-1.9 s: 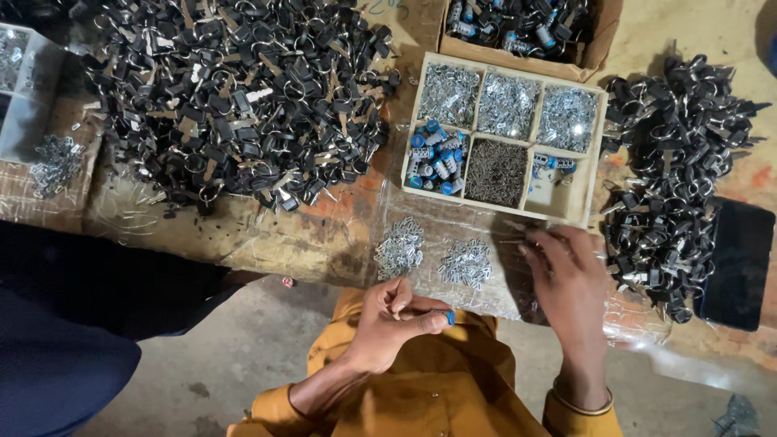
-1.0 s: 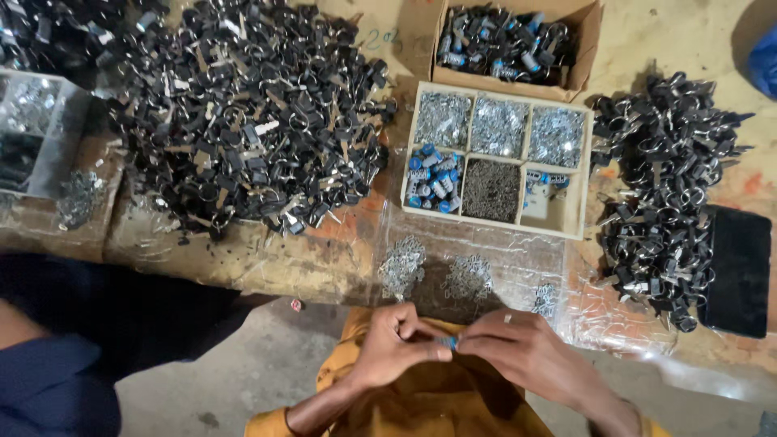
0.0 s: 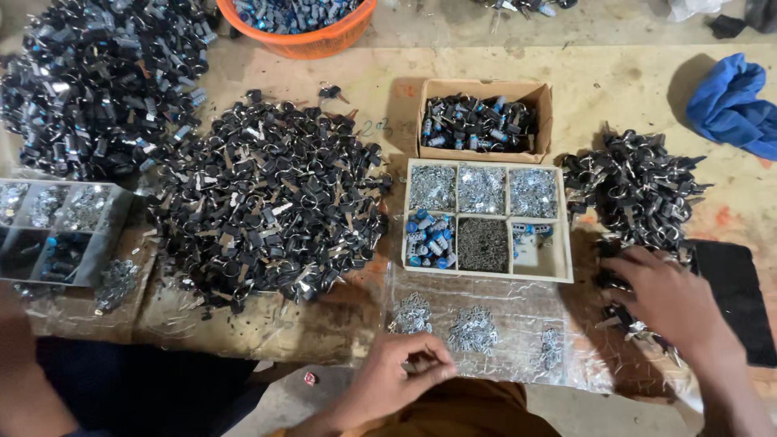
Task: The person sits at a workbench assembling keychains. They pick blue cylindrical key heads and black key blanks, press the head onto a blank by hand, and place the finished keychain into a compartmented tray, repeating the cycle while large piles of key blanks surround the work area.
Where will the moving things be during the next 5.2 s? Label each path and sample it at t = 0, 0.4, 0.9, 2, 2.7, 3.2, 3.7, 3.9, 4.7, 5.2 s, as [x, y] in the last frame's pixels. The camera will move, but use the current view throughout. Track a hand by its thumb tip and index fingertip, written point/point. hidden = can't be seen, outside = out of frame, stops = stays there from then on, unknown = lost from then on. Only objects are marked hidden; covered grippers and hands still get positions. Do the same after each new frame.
blue-capped lock cylinder: [535, 229] [535, 229] hidden [493, 223] [469, 249] [472, 249] [471, 255] stops
black-headed keys on a ring: hidden [634, 272] [581, 292] [535, 310] hidden hidden hidden hidden hidden hidden
left hand: [453, 371]/[447, 364] [494, 273]/[488, 266] [520, 233]/[530, 234] [504, 233]/[490, 219] [466, 262]/[466, 243] [470, 264]/[465, 249] [471, 266]/[466, 254] stops
right hand: [607, 292]/[605, 264] [633, 275]/[646, 266] [595, 307]/[597, 289] [499, 259]/[505, 248] [486, 253]/[483, 244] [489, 254]/[487, 243] [482, 261]/[472, 254] [489, 261]/[479, 244] [486, 257]/[481, 249] [482, 261]/[476, 248]

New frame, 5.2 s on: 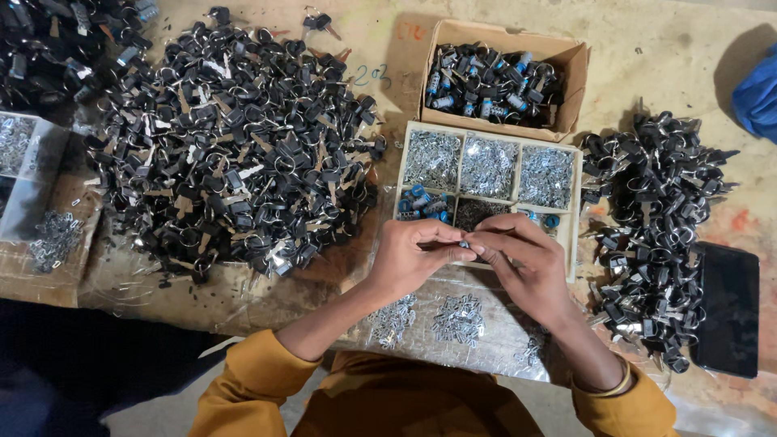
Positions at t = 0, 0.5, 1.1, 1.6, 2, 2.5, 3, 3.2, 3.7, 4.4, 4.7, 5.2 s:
right hand: [477, 249]/[474, 234] [482, 243]/[477, 234] [489, 238]/[489, 229] [490, 235]/[496, 227] [481, 241]/[475, 233] [483, 251]/[470, 228] [492, 236]/[495, 228] [496, 232]/[498, 224] [489, 234]/[494, 224] [487, 236]/[489, 230] [485, 240]/[485, 228] [482, 245]/[483, 233]

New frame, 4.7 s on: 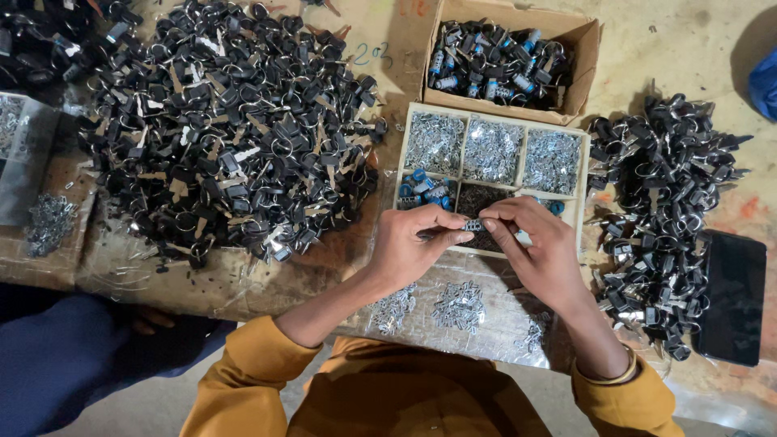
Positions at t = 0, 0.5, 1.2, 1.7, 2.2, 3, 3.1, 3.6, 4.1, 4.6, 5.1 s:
blue-capped lock cylinder: [474, 226] [470, 226] [477, 223] [435, 286] [433, 353] [446, 348] [447, 348] [450, 351] [448, 352] [449, 352] [442, 351]
left hand: [463, 233]/[460, 224] [465, 236]/[461, 225] [468, 232]/[465, 222] [423, 296]/[414, 286] [426, 363]/[423, 342] [441, 360]/[438, 345] [440, 361]/[440, 345] [442, 367]/[442, 357] [442, 364]/[440, 348] [442, 364]/[439, 348] [438, 363]/[432, 349]
right hand: [488, 226]/[488, 213] [485, 231]/[487, 219] [542, 298]/[545, 282] [471, 353]/[492, 335] [470, 369]/[488, 343] [469, 362]/[468, 353] [467, 361]/[468, 353] [461, 366]/[466, 350] [478, 379]/[480, 370] [460, 366]/[473, 345] [481, 368]/[494, 344]

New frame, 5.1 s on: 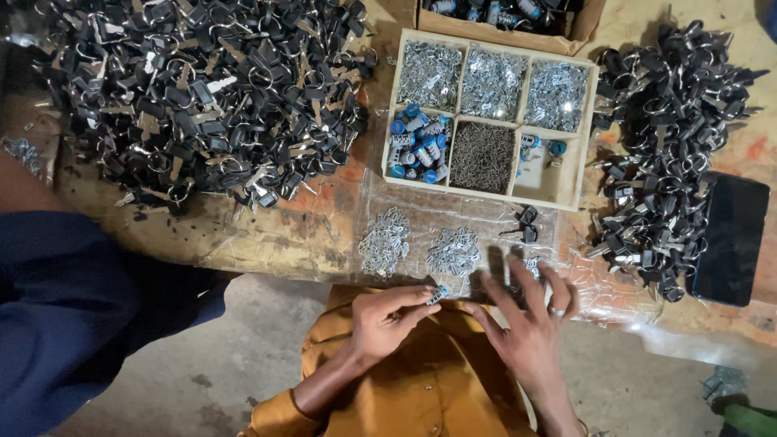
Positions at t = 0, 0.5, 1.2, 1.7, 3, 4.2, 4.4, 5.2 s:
blue-capped lock cylinder: [436, 295] [435, 290] [439, 289] [390, 288] [444, 300] [431, 293] stops
left hand: [431, 307]/[425, 293] [428, 303]/[423, 290] [426, 302]/[427, 291] [387, 300]/[380, 290] [434, 315]/[431, 308] [427, 304]/[421, 291] stops
right hand: [474, 310]/[488, 286] [472, 302]/[472, 292] [445, 304]/[457, 278] [412, 295]/[412, 265] [449, 316]/[460, 309] [457, 314]/[452, 299] [447, 310]/[451, 290] [461, 315]/[458, 309]

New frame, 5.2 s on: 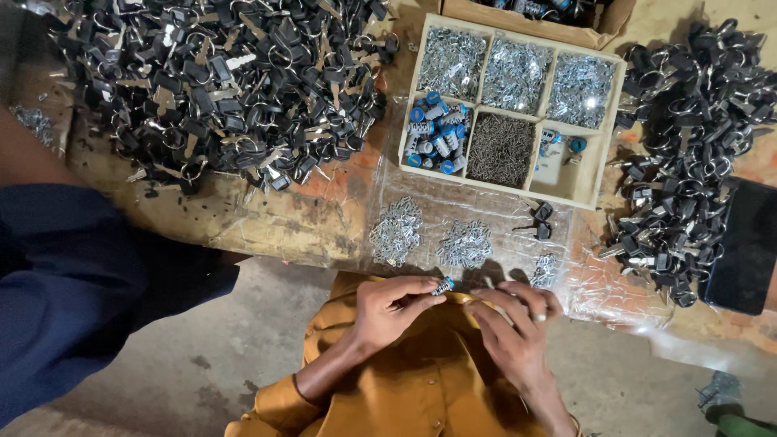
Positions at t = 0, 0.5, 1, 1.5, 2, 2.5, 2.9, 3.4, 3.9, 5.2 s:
blue-capped lock cylinder: [442, 286] [443, 283] [449, 296] [447, 296] [440, 297] [438, 301] [444, 303] [448, 305] [443, 303] hidden
black-headed keys on a ring: [539, 221] [539, 221] [539, 221] [543, 216] [568, 259] [456, 301] [459, 305] [462, 305] [491, 299] hidden
left hand: [437, 298]/[431, 284] [436, 296]/[431, 281] [437, 306]/[437, 299] [441, 302]/[443, 290] [429, 296]/[405, 283] [439, 299]/[412, 286] [443, 300]/[427, 279] [446, 304]/[423, 290] [432, 300]/[396, 288] [373, 246]/[362, 244]
right hand: [473, 309]/[471, 303] [451, 298]/[451, 289] [447, 310]/[459, 288] [530, 224]/[558, 217] [565, 271]/[578, 263] [453, 306]/[468, 301] [460, 305]/[481, 305] [462, 304]/[483, 306] [492, 301]/[495, 290] [774, 51]/[776, 33]

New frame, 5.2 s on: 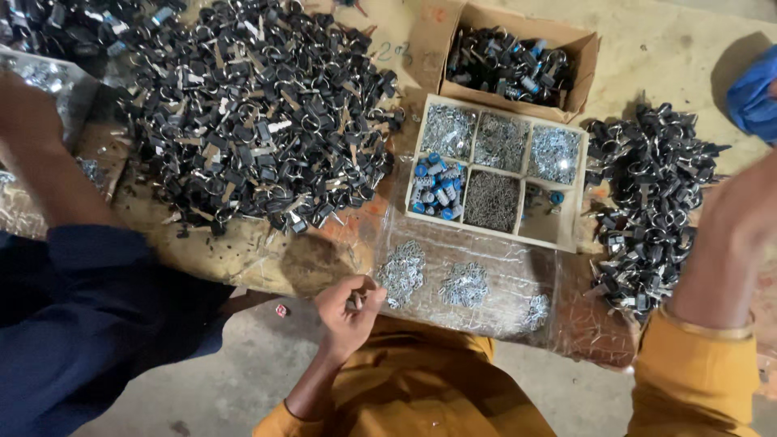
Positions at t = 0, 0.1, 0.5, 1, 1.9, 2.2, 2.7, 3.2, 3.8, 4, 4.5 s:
blue-capped lock cylinder: hidden hidden hidden hidden hidden [536, 202] [479, 201] [475, 201] [473, 209] stops
black-headed keys on a ring: hidden hidden hidden hidden [602, 270] [602, 261] [529, 267] hidden hidden hidden hidden
left hand: [381, 288]/[371, 286] [380, 288]/[373, 286] [382, 291]/[379, 287] [467, 256]/[465, 251] [501, 212]/[508, 208] [551, 215]/[546, 207] [471, 211]/[479, 191] [469, 211]/[474, 195] [470, 217]/[470, 200] stops
right hand: [704, 127]/[702, 114] [655, 118]/[646, 97] [605, 183]/[594, 163] [605, 233]/[599, 212] [596, 256]/[605, 252] [602, 273]/[620, 287] [531, 270]/[538, 254] [496, 214]/[498, 207] [492, 213]/[489, 204] [489, 215]/[485, 204] [487, 218]/[485, 204]

